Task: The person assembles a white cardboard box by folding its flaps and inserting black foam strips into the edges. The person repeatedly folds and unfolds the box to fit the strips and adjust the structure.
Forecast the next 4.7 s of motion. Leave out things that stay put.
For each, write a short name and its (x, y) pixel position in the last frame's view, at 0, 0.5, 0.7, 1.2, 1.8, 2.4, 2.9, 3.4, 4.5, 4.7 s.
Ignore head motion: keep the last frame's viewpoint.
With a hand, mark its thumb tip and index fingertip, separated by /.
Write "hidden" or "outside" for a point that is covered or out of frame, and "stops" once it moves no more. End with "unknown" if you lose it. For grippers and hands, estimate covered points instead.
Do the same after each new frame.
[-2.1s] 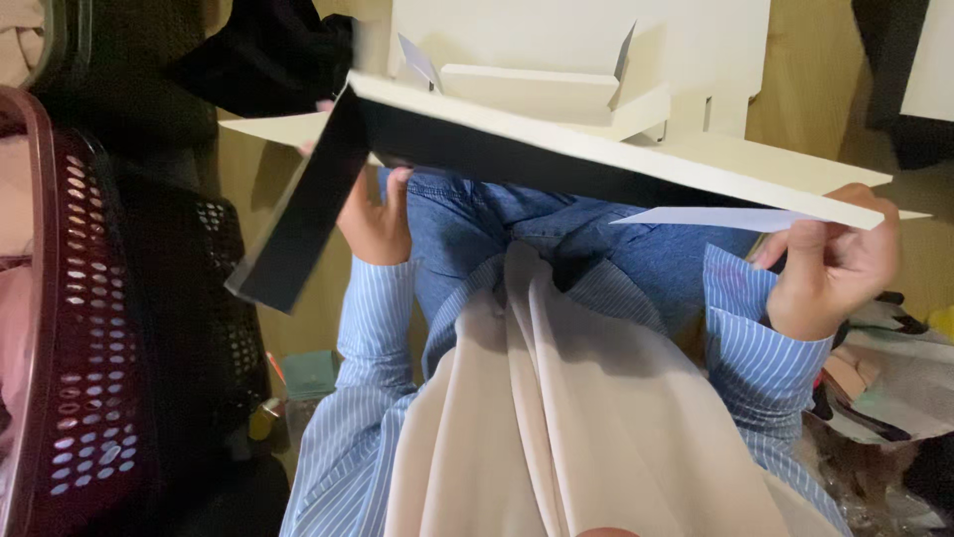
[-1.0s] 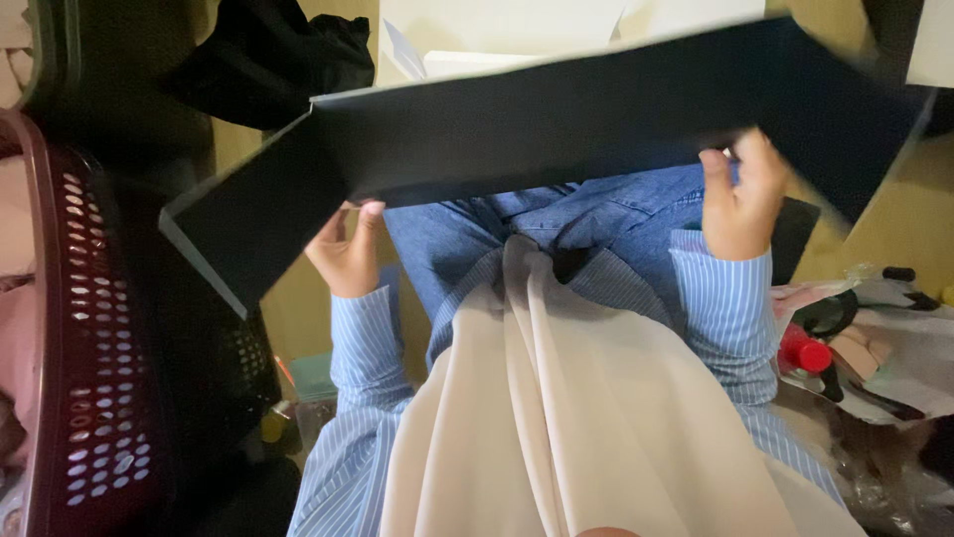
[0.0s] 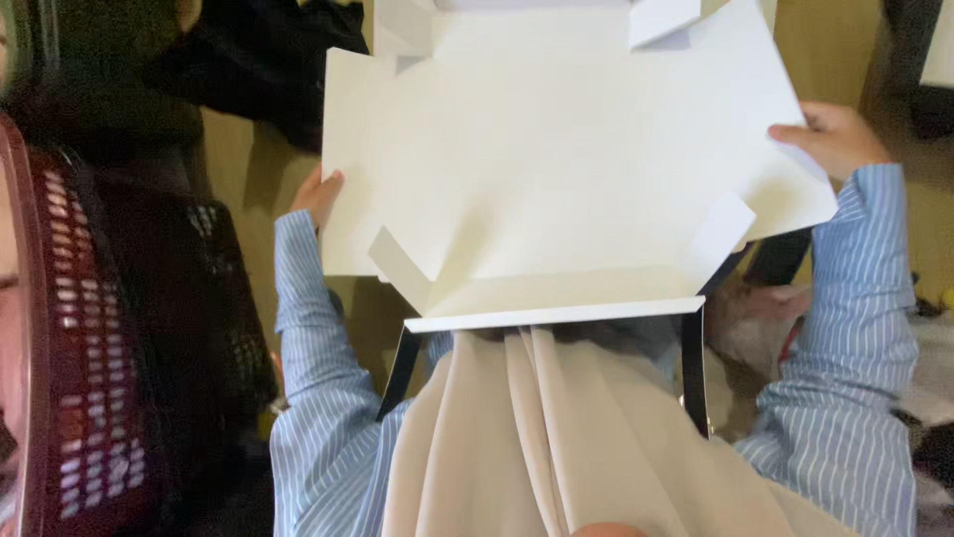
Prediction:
white and black cardboard box blank: (559, 157) (569, 44) outside outside outside outside outside outside (592, 12) outside
left hand: (337, 180)/(330, 170) (386, 5)/outside outside outside outside outside outside (505, 92)/(516, 31) (433, 21)/(464, 24) (484, 47)/(504, 45)
right hand: (773, 139)/(774, 128) (754, 9)/outside outside outside outside (594, 61)/(590, 7) (598, 117)/(574, 87) (589, 115)/(566, 89) outside outside

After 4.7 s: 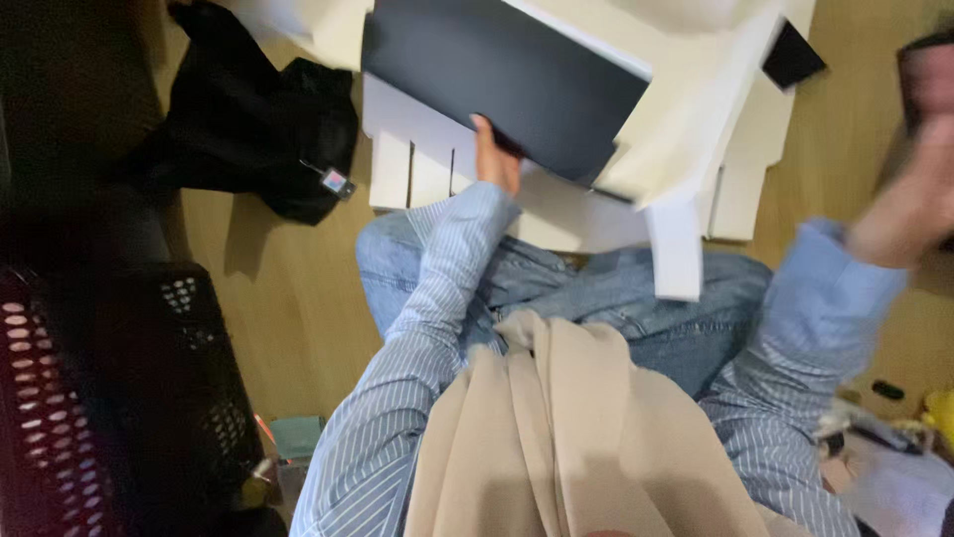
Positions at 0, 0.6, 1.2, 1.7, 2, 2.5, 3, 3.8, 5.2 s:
white and black cardboard box blank: (581, 67) (570, 68) (572, 78) (568, 79) (563, 73) (564, 80) (565, 87) (569, 105) (567, 111)
left hand: (477, 117)/(497, 108) (518, 150)/(539, 60) (522, 147)/(547, 74) (525, 142)/(535, 96) (508, 137)/(529, 113) (470, 153)/(495, 125) (459, 174)/(465, 128) (478, 160)/(490, 131) (552, 152)/(550, 101)
right hand: (877, 144)/(888, 104) (577, 155)/(576, 78) (581, 153)/(570, 80) (581, 144)/(574, 106) (584, 138)/(579, 115) (621, 156)/(612, 126) (643, 174)/(634, 140) (621, 166)/(618, 140) (558, 152)/(562, 103)

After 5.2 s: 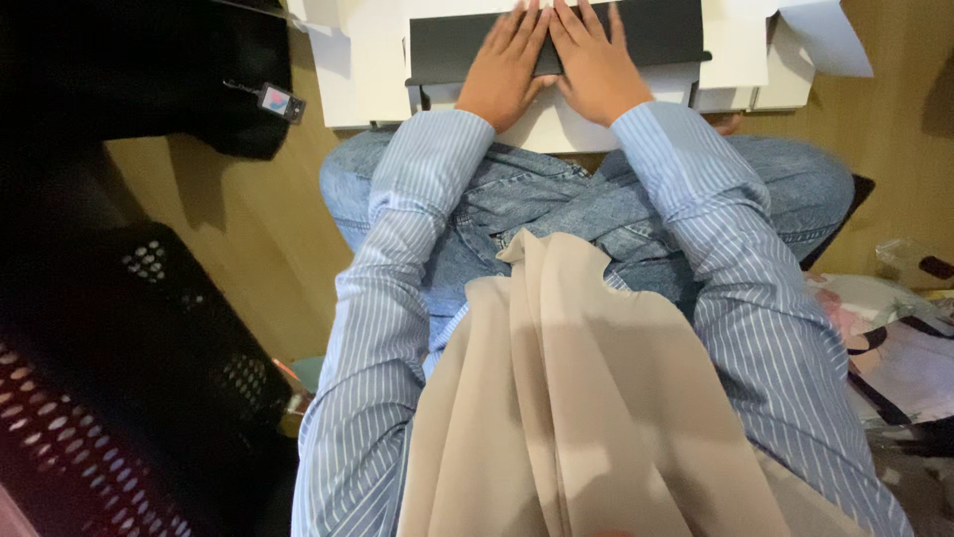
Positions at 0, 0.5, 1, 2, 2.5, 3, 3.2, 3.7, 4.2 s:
white and black cardboard box blank: (563, 22) (566, 32) (564, 39) outside outside outside outside outside (547, 6)
left hand: (548, 76)/(542, 11) (553, 91)/(543, 12) (550, 84)/(545, 36) (545, 109)/(539, 85) (547, 102)/(542, 80) (544, 76)/(537, 50) (543, 73)/(534, 53) (539, 64)/(528, 49) (531, 61)/(519, 56)
right hand: (554, 77)/(557, 13) (559, 89)/(558, 18) (563, 79)/(561, 44) (606, 100)/(602, 86) (635, 98)/(626, 86) (680, 63)/(673, 41) (690, 59)/(677, 44) (671, 62)/(674, 52) (667, 58)/(666, 58)

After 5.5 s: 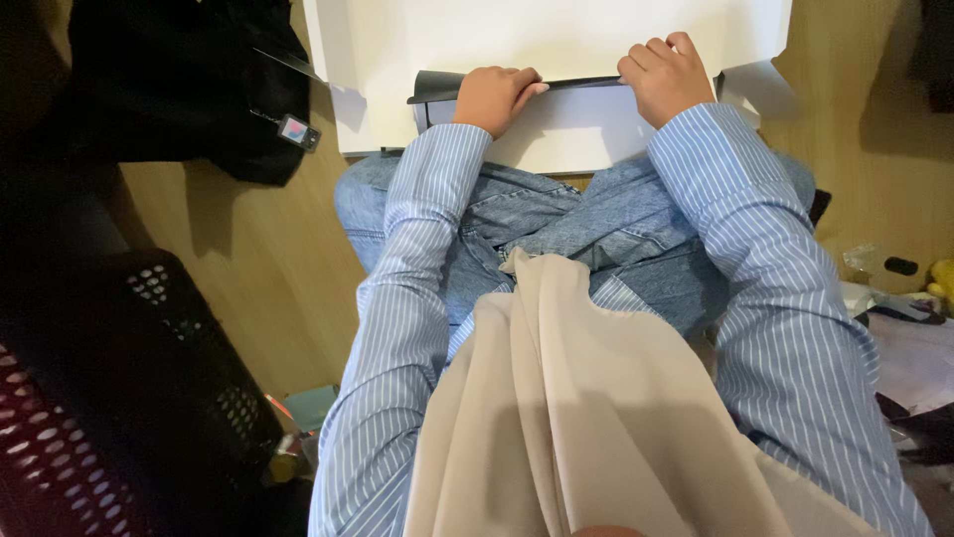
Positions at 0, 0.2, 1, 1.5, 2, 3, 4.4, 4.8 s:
white and black cardboard box blank: (549, 33) (558, 36) (553, 39) (542, 47) (532, 46) (547, 37) (533, 44) (536, 49)
left hand: (545, 87)/(531, 83) (559, 93)/(545, 87) (532, 108)/(529, 83) (517, 117)/(520, 100) (496, 134)/(503, 119) (516, 131)/(521, 79) (545, 149)/(525, 95) (494, 151)/(485, 84)
right hand: (625, 75)/(631, 77) (609, 83)/(618, 81) (595, 83)/(594, 82) (558, 99)/(554, 100) (540, 114)/(538, 114) (562, 97)/(567, 87) (552, 135)/(555, 102) (539, 140)/(523, 93)

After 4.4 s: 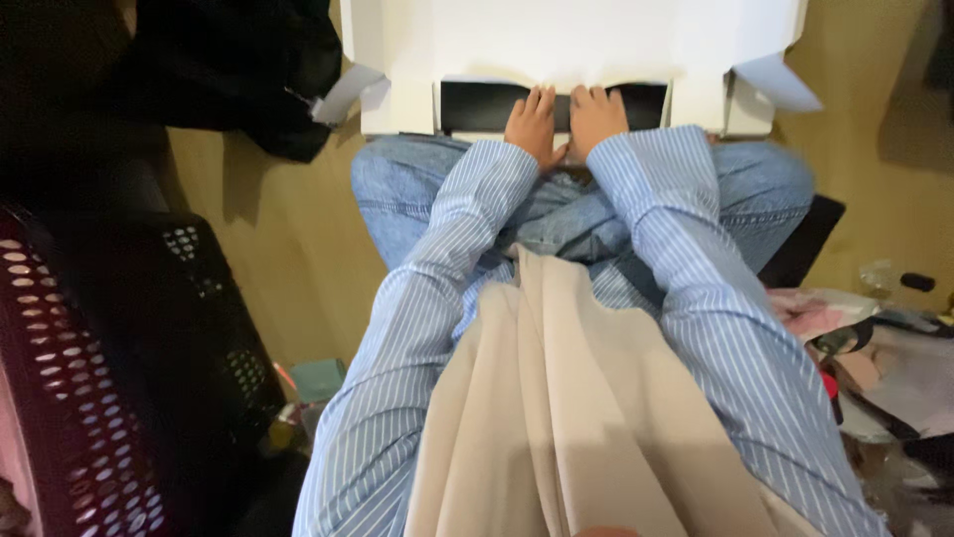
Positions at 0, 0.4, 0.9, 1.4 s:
left hand: (563, 147)/(547, 92) (512, 147)/(508, 79) (515, 111)/(515, 77) (512, 141)/(477, 89)
right hand: (572, 134)/(577, 100) (558, 138)/(546, 89) (541, 137)/(531, 88) (518, 145)/(525, 89)

